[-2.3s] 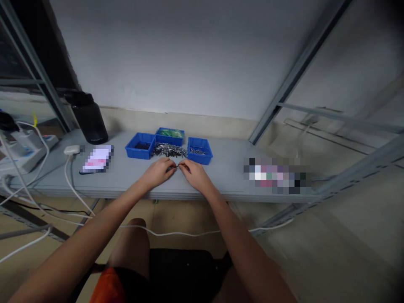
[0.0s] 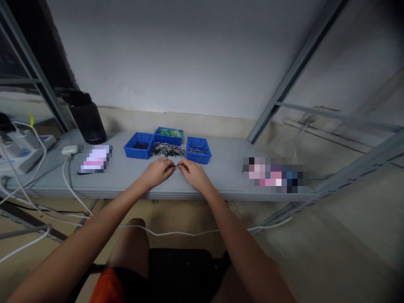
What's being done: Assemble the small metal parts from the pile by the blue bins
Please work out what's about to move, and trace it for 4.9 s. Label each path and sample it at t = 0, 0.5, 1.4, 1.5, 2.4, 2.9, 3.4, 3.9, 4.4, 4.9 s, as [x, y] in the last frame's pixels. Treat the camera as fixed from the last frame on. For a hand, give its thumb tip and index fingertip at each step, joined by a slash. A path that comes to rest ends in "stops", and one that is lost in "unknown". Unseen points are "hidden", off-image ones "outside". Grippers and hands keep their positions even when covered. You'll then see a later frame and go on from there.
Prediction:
left hand: [173, 168]/[174, 169] [173, 168]/[175, 169] [173, 166]/[174, 167] [173, 167]/[174, 168] [173, 167]/[174, 167] [159, 154]/[160, 156] [165, 157]/[162, 160] [166, 158]/[167, 160] [162, 157]/[165, 157] [167, 168]/[169, 170]

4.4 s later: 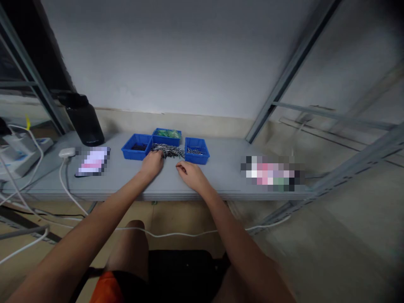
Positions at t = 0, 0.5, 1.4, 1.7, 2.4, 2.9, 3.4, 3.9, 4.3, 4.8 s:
left hand: [160, 158]/[163, 158] [166, 170]/[168, 171] [170, 169]/[170, 169] [173, 173]/[173, 174] [172, 170]/[169, 174] [171, 171]/[170, 174] [170, 170]/[170, 172] [170, 169]/[170, 171] [171, 169]/[171, 169] [171, 169]/[172, 169]

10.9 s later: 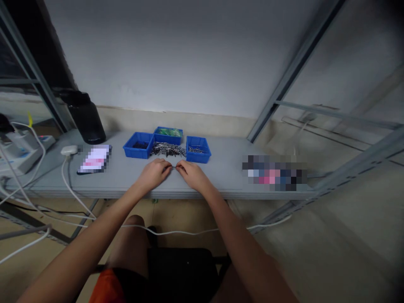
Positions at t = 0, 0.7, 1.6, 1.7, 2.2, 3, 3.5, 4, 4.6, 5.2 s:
small thin metal part: hidden hidden hidden hidden hidden [166, 161] [170, 168] stops
left hand: [170, 167]/[171, 168] [140, 139]/[139, 139] [169, 159]/[170, 158] [169, 159]/[168, 161] [169, 158]/[167, 160] [163, 164]/[167, 163] [167, 170]/[167, 171] [167, 170]/[166, 173] [171, 172]/[173, 174] [171, 172]/[172, 174]

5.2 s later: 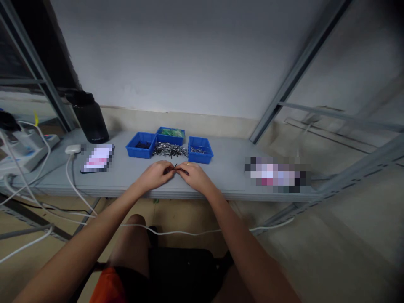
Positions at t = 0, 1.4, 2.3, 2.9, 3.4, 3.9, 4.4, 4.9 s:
left hand: [173, 172]/[174, 174] [172, 169]/[173, 170] [172, 167]/[174, 167] [171, 166]/[175, 165] [172, 167]/[176, 166] [173, 168]/[177, 168] [172, 170]/[175, 169] [173, 171]/[175, 171]

